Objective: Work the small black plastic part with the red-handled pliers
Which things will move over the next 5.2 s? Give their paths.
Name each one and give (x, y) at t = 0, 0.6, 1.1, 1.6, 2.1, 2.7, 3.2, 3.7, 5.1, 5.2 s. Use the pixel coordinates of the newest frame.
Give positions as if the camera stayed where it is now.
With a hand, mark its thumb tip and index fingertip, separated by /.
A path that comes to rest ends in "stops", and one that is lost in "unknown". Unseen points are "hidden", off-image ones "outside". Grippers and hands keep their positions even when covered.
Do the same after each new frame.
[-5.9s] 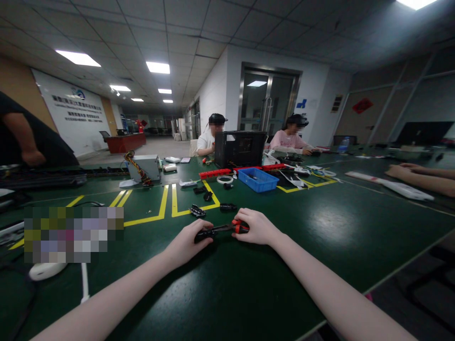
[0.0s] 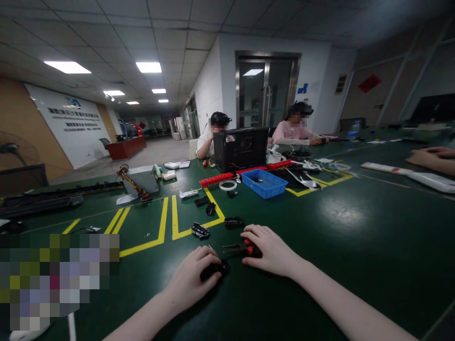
red-handled pliers: (245, 248) (245, 250) (242, 256) (242, 256) (242, 257) (244, 257) (248, 259) (248, 259) (252, 250) (253, 251)
small black plastic part: (215, 270) (211, 273) (209, 270) (209, 270) (211, 271) (213, 275) (214, 276) (216, 281) (235, 266) (236, 267)
left hand: (217, 274)/(223, 265) (211, 277)/(222, 265) (213, 274)/(221, 263) (212, 275)/(223, 261) (213, 274)/(223, 254) (215, 278)/(229, 262) (214, 279)/(230, 266) (218, 287)/(230, 268) (244, 272)/(244, 262) (244, 273)/(243, 263)
right hand: (244, 262)/(241, 237) (246, 256)/(251, 247) (244, 263)/(247, 251) (244, 263)/(248, 251) (244, 262)/(249, 251) (245, 266)/(252, 253) (251, 266)/(254, 257) (251, 268)/(253, 257) (259, 251)/(254, 245) (259, 252)/(257, 247)

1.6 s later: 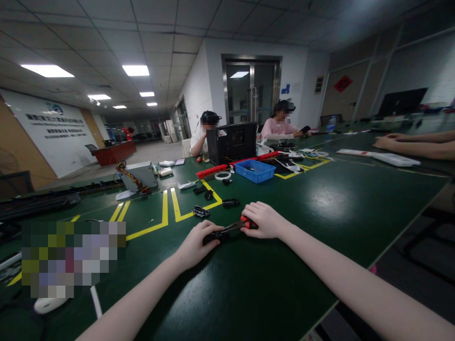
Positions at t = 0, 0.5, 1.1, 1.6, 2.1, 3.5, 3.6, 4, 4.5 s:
red-handled pliers: (241, 224) (241, 225) (243, 226) (246, 226) (246, 227) (249, 220) (250, 220) (252, 217) (253, 217)
small black plastic part: (213, 237) (216, 237) (218, 238) (219, 238) (221, 243) (236, 232) stops
left hand: (217, 241)/(225, 229) (217, 240)/(225, 223) (220, 241)/(230, 226) (219, 241)/(231, 229) (223, 247)/(232, 231) (244, 235)/(243, 228) (244, 236)/(243, 229) (242, 236)/(243, 221) (241, 235)/(242, 216)
right hand: (243, 229)/(246, 220) (243, 229)/(247, 221) (244, 232)/(249, 221) (249, 231)/(251, 224) (249, 233)/(251, 224) (255, 220)/(251, 215) (255, 220)/(253, 217) stops

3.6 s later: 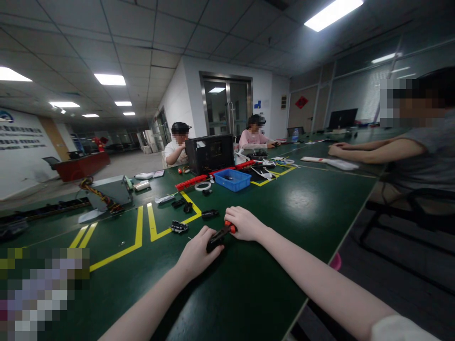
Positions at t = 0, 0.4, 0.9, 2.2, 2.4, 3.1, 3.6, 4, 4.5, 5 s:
left hand: (221, 246)/(219, 239) (219, 247)/(219, 231) (218, 246)/(219, 226) (218, 243)/(222, 226) (218, 243)/(222, 226) (217, 241)/(225, 226) (219, 243)/(221, 228) (219, 243)/(222, 231) (218, 242)/(221, 226) (218, 242)/(221, 226)

